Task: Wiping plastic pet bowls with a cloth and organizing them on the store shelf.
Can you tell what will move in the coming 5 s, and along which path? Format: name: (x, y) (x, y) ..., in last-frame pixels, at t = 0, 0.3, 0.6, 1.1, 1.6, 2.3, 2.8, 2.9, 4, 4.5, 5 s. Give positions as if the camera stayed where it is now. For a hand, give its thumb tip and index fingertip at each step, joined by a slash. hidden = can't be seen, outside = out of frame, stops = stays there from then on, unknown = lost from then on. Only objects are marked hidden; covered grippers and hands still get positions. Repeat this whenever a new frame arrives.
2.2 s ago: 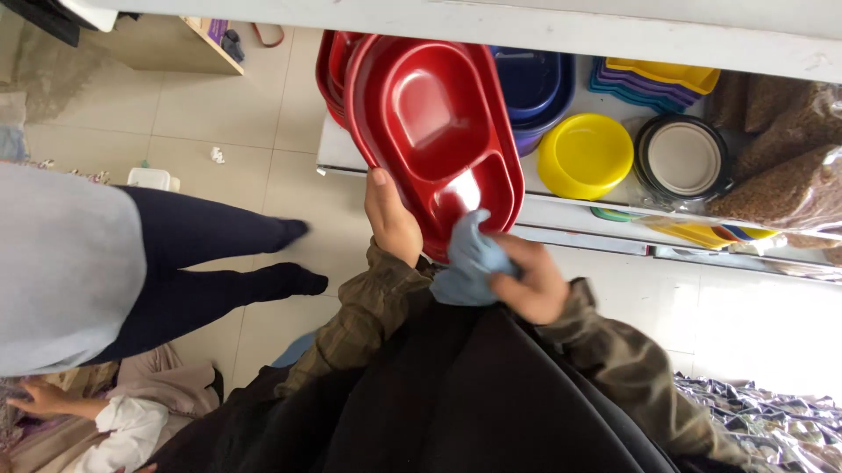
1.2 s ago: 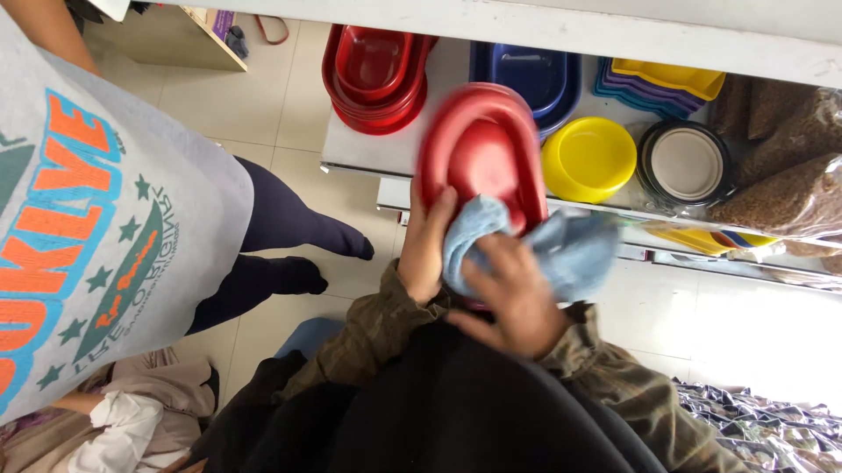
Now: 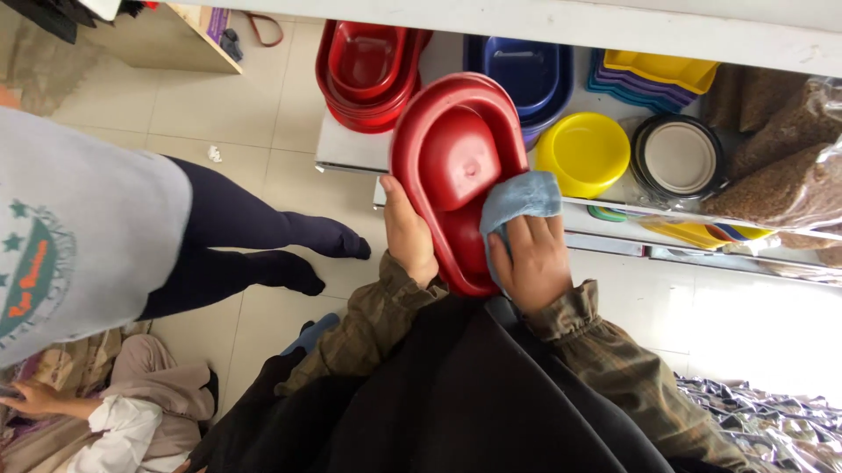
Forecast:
red double pet bowl: (460, 181) (457, 156) (468, 162) (455, 177) (444, 157) (465, 210) (451, 176) (440, 168) (541, 156) (490, 184) (455, 178)
light blue cloth: (518, 205) (484, 231) (488, 200) (515, 199) (484, 253) (521, 187) (527, 212) (527, 219) (523, 226) (561, 253) (540, 286)
left hand: (379, 180)/(414, 156) (365, 172)/(400, 142) (390, 182)/(424, 159) (375, 189)/(403, 168) (360, 179)/(387, 153) (440, 216)/(467, 194) (368, 189)/(403, 161) (351, 184)/(384, 150) (485, 220)/(510, 190) (477, 270)/(472, 215) (455, 279)/(476, 248)
right hand: (494, 236)/(502, 207) (485, 264)/(473, 242) (476, 239)/(471, 214) (498, 222)/(503, 212) (485, 268)/(488, 245) (497, 191)/(490, 163) (515, 202)/(529, 186) (521, 209)/(532, 192) (511, 230)/(526, 205) (626, 205)/(625, 175) (539, 232)/(526, 225)

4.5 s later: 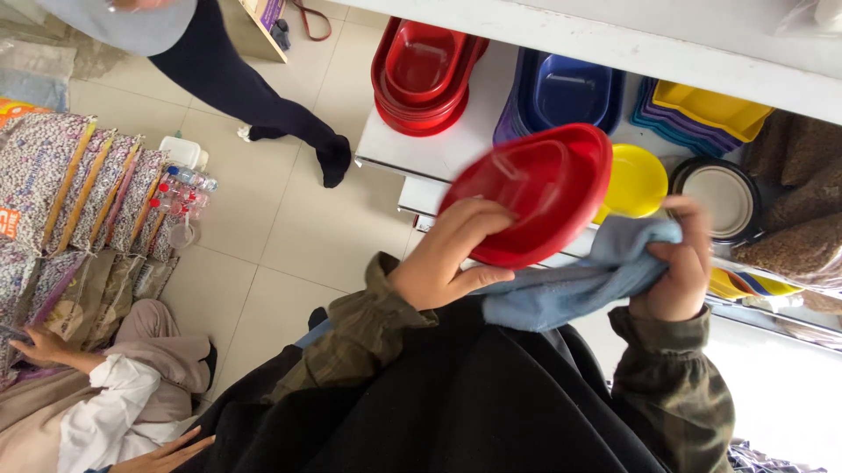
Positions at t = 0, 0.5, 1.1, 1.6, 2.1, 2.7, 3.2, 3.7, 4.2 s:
red double pet bowl: (529, 194) (487, 183) (511, 147) (484, 116) (412, 56) (430, 67) (431, 62) (443, 41) (443, 41)
light blue cloth: (589, 273) (561, 304) (517, 300) (518, 290) (548, 297) (544, 295) (544, 292) (542, 291) (557, 295)
large navy double pet bowl: (539, 113) (539, 113) (539, 113) (539, 113) (539, 113) (539, 113) (539, 113) (539, 113) (596, 120)
left hand: (508, 277)/(510, 222) (479, 284)/(505, 257) (488, 242)/(464, 201) (410, 186)/(420, 166) (352, 59)/(363, 50) (380, 68)/(375, 51) (383, 75)/(368, 65) (513, 96)/(502, 88) (521, 108)/(517, 115)
right hand: (665, 234)/(666, 203) (568, 249)/(554, 241) (540, 256)/(531, 238) (522, 269)/(508, 262) (562, 275)/(548, 267) (562, 274)/(548, 266) (564, 273)/(548, 266) (565, 270)/(550, 263) (581, 273)/(565, 267)

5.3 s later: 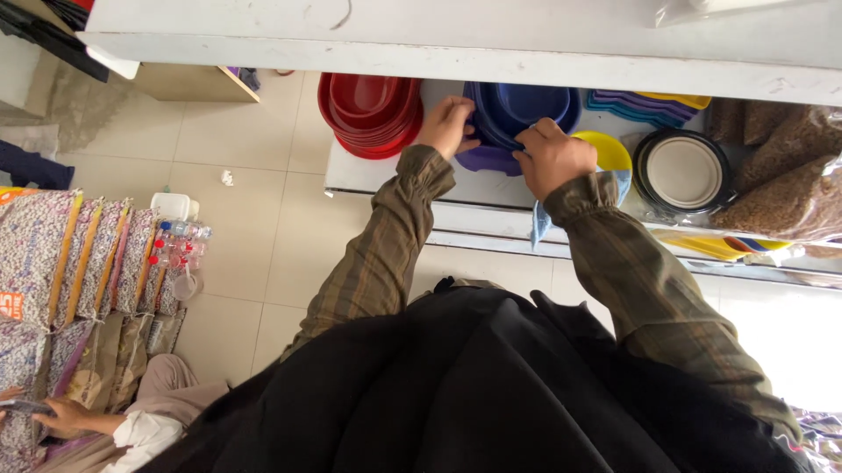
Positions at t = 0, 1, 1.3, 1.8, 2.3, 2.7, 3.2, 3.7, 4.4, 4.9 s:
light blue cloth: (542, 221) (519, 218) (519, 237) (632, 288) (582, 236) (572, 235) (570, 221) (440, 202) (371, 168) (401, 180)
large navy double pet bowl: (510, 126) (515, 116) (526, 128) (556, 166) (419, 178) (399, 178) (392, 181) (349, 221) (278, 238) (265, 232)
smaller navy double pet bowl: (526, 108) (523, 107) (539, 113) (654, 138) (588, 108) (538, 101) (494, 91) stops
left hand: (471, 108)/(471, 106) (473, 129)/(473, 100) (486, 161)/(481, 126) (492, 216)/(492, 184) (390, 260)/(386, 218) (384, 260)/(377, 215) (372, 258)/(374, 218) (330, 255)/(349, 240) (285, 273)/(302, 250) (277, 256)/(299, 238)
right hand: (516, 156)/(519, 141) (502, 161)/(512, 151) (515, 192)/(525, 182) (649, 233)/(671, 229) (576, 184)/(583, 173) (540, 174)/(543, 162) (578, 184)/(593, 144) (459, 206)/(460, 181) (374, 260)/(361, 176) (429, 193)/(382, 167)

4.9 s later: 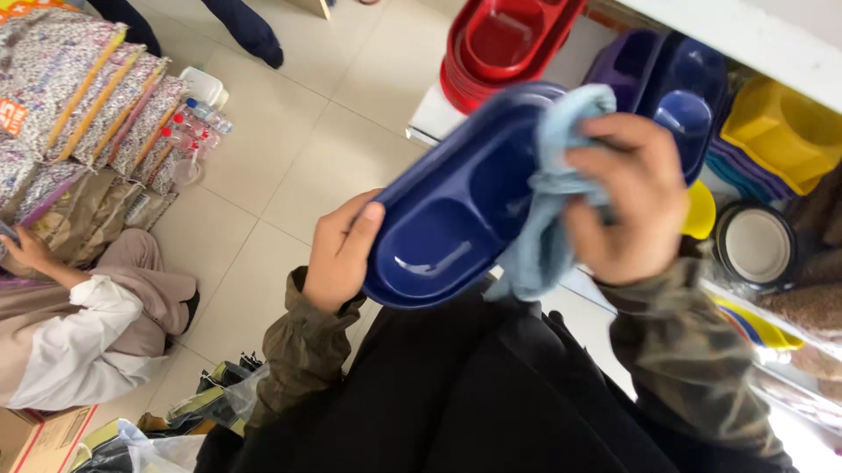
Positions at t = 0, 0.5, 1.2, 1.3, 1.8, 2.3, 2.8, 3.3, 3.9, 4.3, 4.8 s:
light blue cloth: (555, 184) (542, 170) (569, 195) (570, 200) (520, 256) (506, 149) (486, 260) (522, 148) (513, 177) (504, 228) (635, 235)
large navy double pet bowl: (467, 197) (502, 212) (496, 194) (499, 193) (511, 164) (540, 148) (531, 153) (524, 148) (560, 132) (543, 134) (552, 171)
left hand: (374, 204)/(394, 193) (434, 215)/(444, 200) (406, 213)/(427, 201) (408, 209)/(428, 201) (414, 180)/(429, 205) (433, 177)/(457, 170) (429, 164)/(454, 163) (433, 163)/(457, 158) (456, 167)/(480, 156) (442, 163)/(471, 155) (438, 168)/(468, 164)
right hand: (573, 207)/(548, 164) (571, 208)/(528, 172) (558, 233)/(593, 167) (554, 241)/(590, 175) (509, 295)/(509, 262) (461, 240)/(493, 172) (539, 287)/(505, 265) (537, 198)/(519, 167) (489, 246)/(482, 196) (511, 271)/(494, 240) (654, 234)/(651, 209)

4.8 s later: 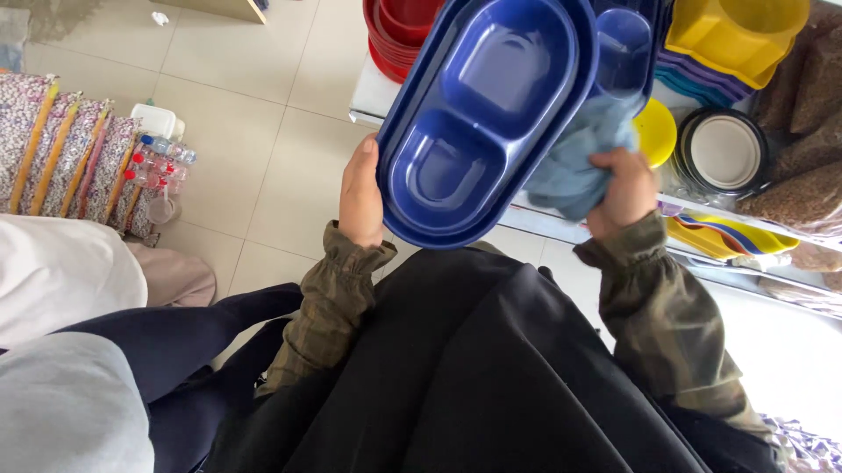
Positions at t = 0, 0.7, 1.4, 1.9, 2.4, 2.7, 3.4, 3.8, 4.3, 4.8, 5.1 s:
light blue cloth: (581, 160) (490, 191) (445, 128) (509, 164) (525, 102) (483, 134) (523, 180) (481, 191) (467, 202) (529, 168) (569, 166)
large navy double pet bowl: (482, 116) (473, 134) (453, 184) (434, 140) (469, 148) (461, 145) (421, 119) (444, 102) (485, 136) (473, 101) (521, 64)
left hand: (367, 142)/(399, 131) (441, 145)/(439, 105) (391, 157)/(442, 132) (322, 128)/(379, 116) (377, 129)/(427, 113) (358, 123)/(414, 105) (299, 106)/(353, 77) (309, 107)/(363, 66) (352, 117)/(409, 92) (325, 91)/(403, 52) (336, 19)/outside
right hand: (598, 154)/(591, 130) (466, 236)/(484, 187) (450, 165)/(434, 120) (517, 157)/(528, 114) (475, 146)/(486, 96) (450, 192)/(428, 165) (499, 199)/(516, 166) (464, 222)/(463, 189) (467, 217)/(460, 182) (517, 158)/(536, 122) (578, 166)/(614, 142)

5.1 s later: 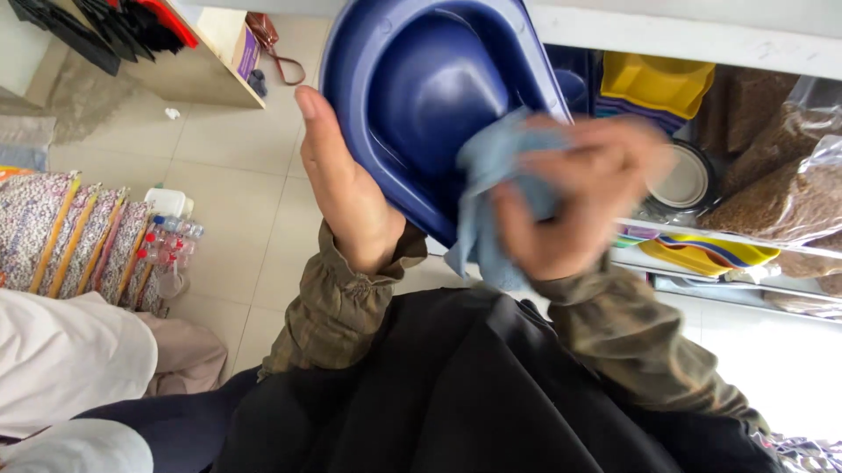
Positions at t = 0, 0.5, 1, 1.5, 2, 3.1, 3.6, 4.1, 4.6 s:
light blue cloth: (497, 184) (543, 140) (519, 161) (569, 156) (583, 196) (520, 292) (513, 173) (507, 208) (557, 267)
large navy double pet bowl: (445, 112) (480, 96) (488, 83) (492, 100) (470, 84) (467, 158) (514, 172) (503, 166) (453, 179)
left hand: (298, 95)/(378, 68) (341, 85)/(418, 64) (312, 77)/(409, 50) (332, 50)/(417, 39) (263, 62)/outside (458, 191)/(455, 141) (480, 192)/(503, 183) (454, 174)/(474, 175) (387, 153)/(431, 150)
right hand: (507, 184)/(523, 160) (528, 159)/(538, 134) (478, 225)/(487, 200) (573, 175)/(585, 130) (576, 195)/(610, 174) (533, 298)/(540, 268) (534, 129)/(559, 68) (482, 252)/(468, 220) (582, 235)/(562, 210)

